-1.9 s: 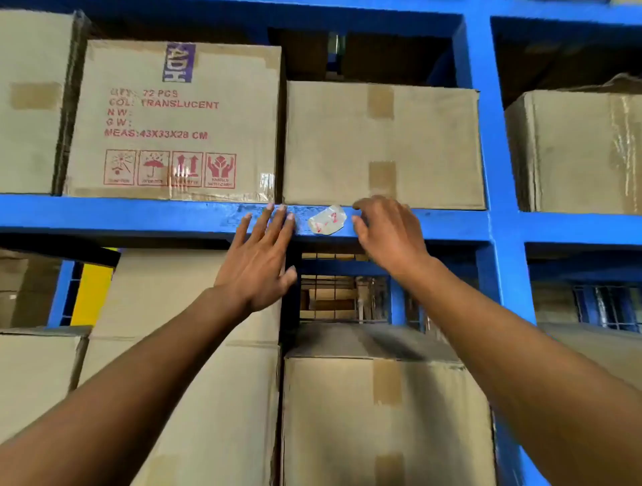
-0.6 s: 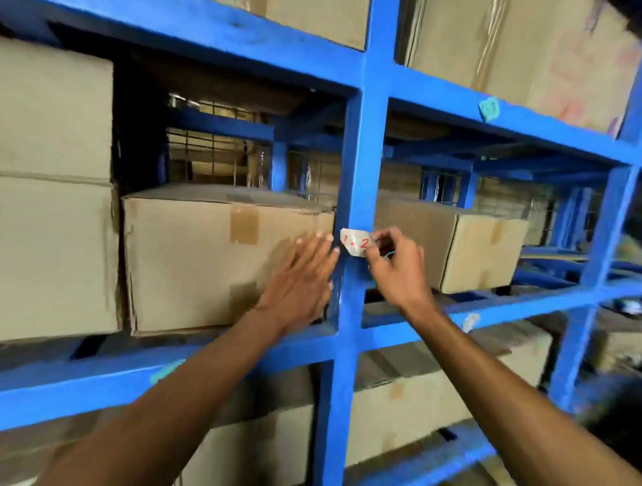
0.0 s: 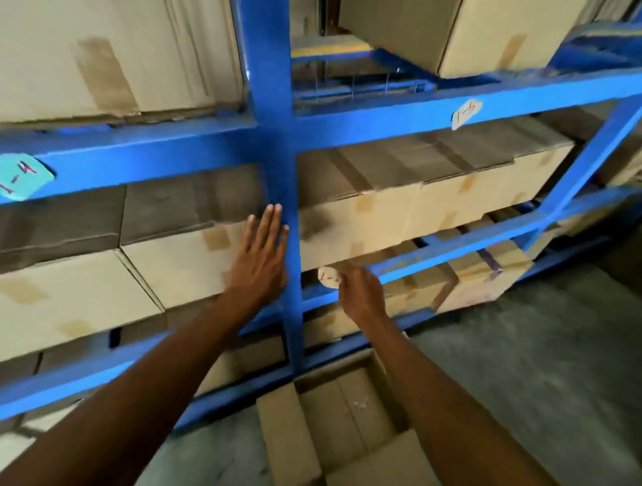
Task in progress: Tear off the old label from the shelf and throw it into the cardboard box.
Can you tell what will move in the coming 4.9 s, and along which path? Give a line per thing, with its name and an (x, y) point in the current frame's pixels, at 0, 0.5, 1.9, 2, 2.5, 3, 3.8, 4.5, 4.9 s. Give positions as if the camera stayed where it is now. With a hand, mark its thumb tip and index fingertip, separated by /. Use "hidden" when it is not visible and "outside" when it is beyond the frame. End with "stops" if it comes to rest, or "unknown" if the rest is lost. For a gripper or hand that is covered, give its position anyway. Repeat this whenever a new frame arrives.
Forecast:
old white 1-2 label: (329, 277) (364, 370) hidden hidden hidden (334, 405) stops
old teal 1-4 label: (20, 176) hidden (54, 177) (55, 181) (277, 240) (370, 340) (339, 443) stops
left hand: (281, 262)/(284, 222) (279, 287)/(285, 250) outside outside (188, 260)/(193, 203) (296, 294)/(302, 253) (321, 277)/(322, 239) outside outside
right hand: (346, 277)/(343, 275) (362, 359)/(369, 350) (19, 166)/(29, 155) (15, 176)/(23, 171) (275, 258)/(268, 252) (379, 337)/(382, 336) (392, 279)/(389, 285) outside outside

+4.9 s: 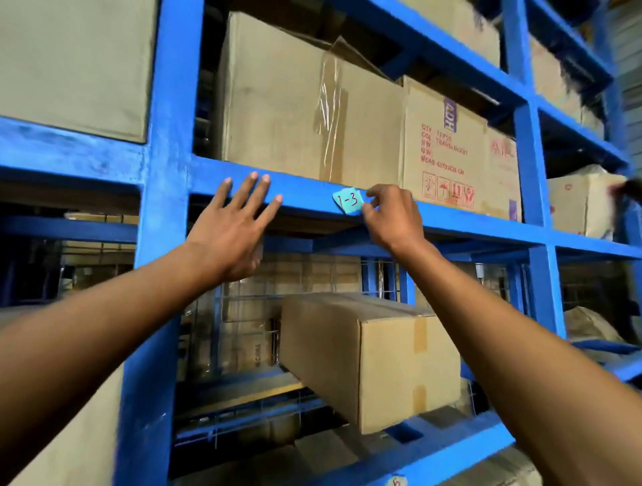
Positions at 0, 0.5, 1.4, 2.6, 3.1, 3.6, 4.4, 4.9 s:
old teal 1-3 label: (348, 200) (346, 199) (253, 333) outside hidden hidden hidden hidden
old white 1-5 label: (396, 481) (396, 481) (396, 481) (396, 481) (396, 481) outside outside outside
left hand: (262, 250)/(279, 189) (265, 259)/(281, 189) (202, 420)/(208, 356) outside outside outside/(277, 485) outside outside
right hand: (368, 203)/(369, 192) (357, 199)/(359, 190) (274, 336)/(268, 324) outside outside outside/(403, 467) outside outside

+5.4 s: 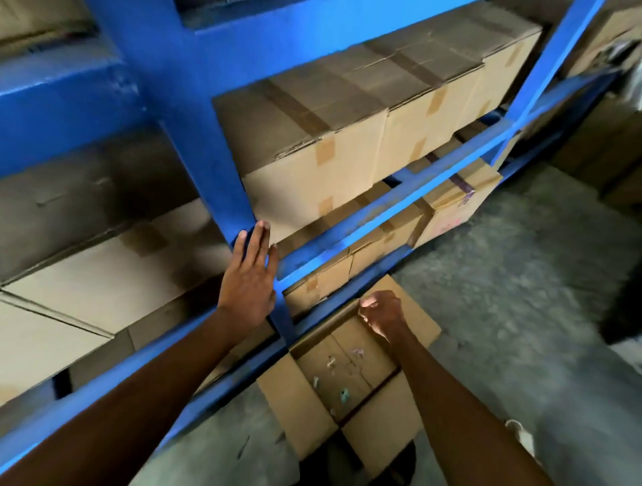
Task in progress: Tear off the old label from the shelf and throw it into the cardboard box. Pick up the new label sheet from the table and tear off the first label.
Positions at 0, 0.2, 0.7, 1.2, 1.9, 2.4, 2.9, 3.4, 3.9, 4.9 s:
colorful numbered label sheet: hidden hidden outside outside outside outside outside outside outside (222, 153)
left hand: (274, 288)/(269, 240) (282, 291)/(280, 247) (529, 389)/(541, 345) outside outside outside outside outside outside unknown
right hand: (361, 311)/(365, 305) (380, 313)/(380, 313) (602, 435)/(589, 426) outside outside outside outside unknown

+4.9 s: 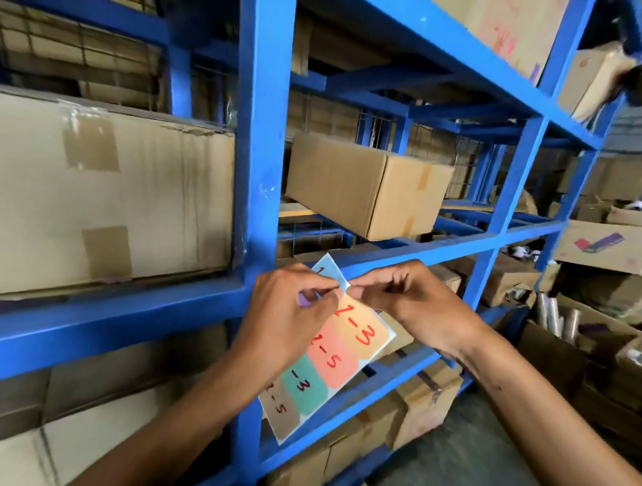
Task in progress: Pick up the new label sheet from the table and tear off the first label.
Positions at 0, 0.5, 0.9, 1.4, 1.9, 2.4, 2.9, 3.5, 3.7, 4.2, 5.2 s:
colorful numbered label sheet: (316, 349) (347, 327) (356, 318) (367, 316) (372, 312) (372, 315) (372, 307) (357, 270) (325, 232) (245, 214) outside
new blue 1-2 label: (327, 271) (347, 262) (357, 261) (366, 263) (369, 263) (366, 265) (376, 252) (374, 216) (347, 195) (269, 135) outside
left hand: (340, 291)/(350, 275) (361, 287)/(363, 291) (369, 286)/(371, 293) (377, 288)/(388, 291) (377, 288)/(384, 289) (375, 286)/(379, 296) (376, 279)/(372, 256) (365, 238)/(370, 224) (331, 217)/(327, 193) (258, 170)/(249, 149) outside
right hand: (351, 288)/(337, 294) (360, 284)/(341, 292) (374, 287)/(362, 302) (381, 284)/(371, 298) (387, 288)/(376, 300) (388, 284)/(376, 297) (403, 253)/(392, 252) (384, 214)/(389, 225) (359, 195)/(364, 215) (283, 153)/(286, 153) outside

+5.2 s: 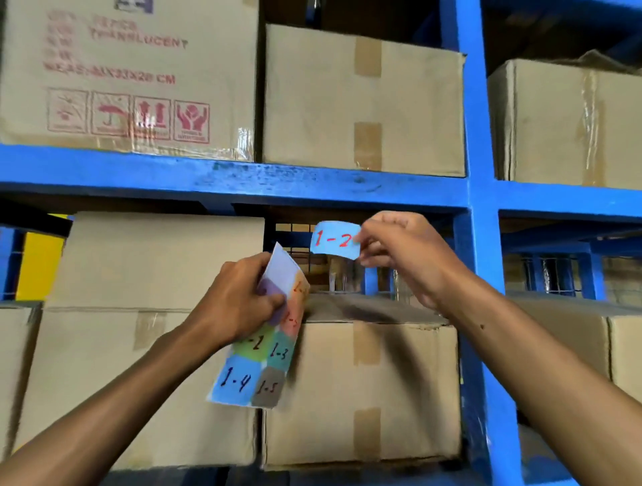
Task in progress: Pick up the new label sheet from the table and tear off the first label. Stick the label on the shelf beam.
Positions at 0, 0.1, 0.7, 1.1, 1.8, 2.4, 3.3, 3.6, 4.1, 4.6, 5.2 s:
colorful numbered label sheet: (269, 331) (277, 312) (266, 274) (267, 274) (267, 275) (257, 274) (244, 285) (267, 294) (284, 315) (279, 333) (277, 341)
new blue 1-2 label: (336, 240) (332, 212) (298, 171) (295, 176) stops
left hand: (279, 291)/(279, 281) (281, 273)/(281, 267) (287, 240)/(284, 160) (285, 240)/(278, 168) (283, 245)/(279, 173) (276, 243)/(280, 172) (267, 255)/(281, 178) (279, 258)/(280, 200) (264, 271)/(244, 222) (264, 285)/(245, 228) (265, 298)/(243, 240)
right hand: (353, 232)/(352, 242) (349, 211)/(348, 217) (312, 172)/(319, 162) (308, 177)/(313, 169) (308, 178)/(313, 173) (309, 178)/(324, 167) (323, 211)/(312, 178) (322, 225)/(314, 214) (290, 282)/(295, 282) (279, 299)/(285, 289) (278, 308)/(286, 310)

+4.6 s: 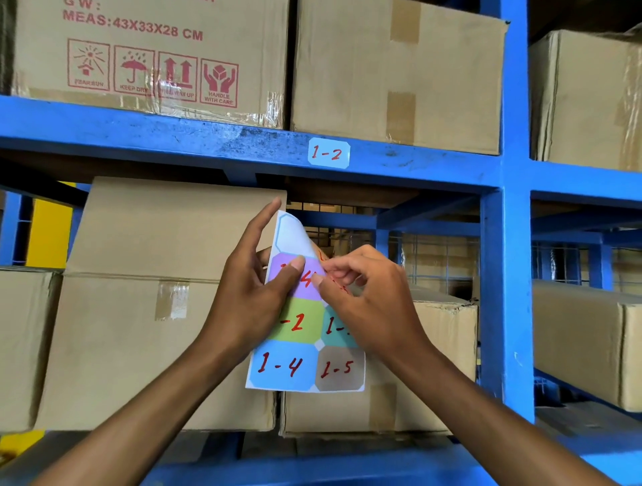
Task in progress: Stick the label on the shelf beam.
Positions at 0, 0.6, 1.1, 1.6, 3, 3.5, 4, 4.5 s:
colorful numbered label sheet: (316, 306) (314, 314) (305, 342) (316, 334) (323, 328) (311, 333) (315, 329) (321, 329)
left hand: (302, 257)/(285, 197) (303, 270)/(282, 209) (308, 296)/(306, 227) (315, 316)/(312, 310) (315, 313)/(316, 315) (305, 316)/(303, 318) (309, 319)/(308, 314) (312, 321)/(303, 329)
right hand: (315, 272)/(320, 263) (314, 281)/(321, 284) (337, 305)/(324, 266) (328, 305)/(331, 274) (322, 305)/(311, 281) (313, 308)/(308, 281) (315, 313)/(311, 294) (313, 318)/(305, 300)

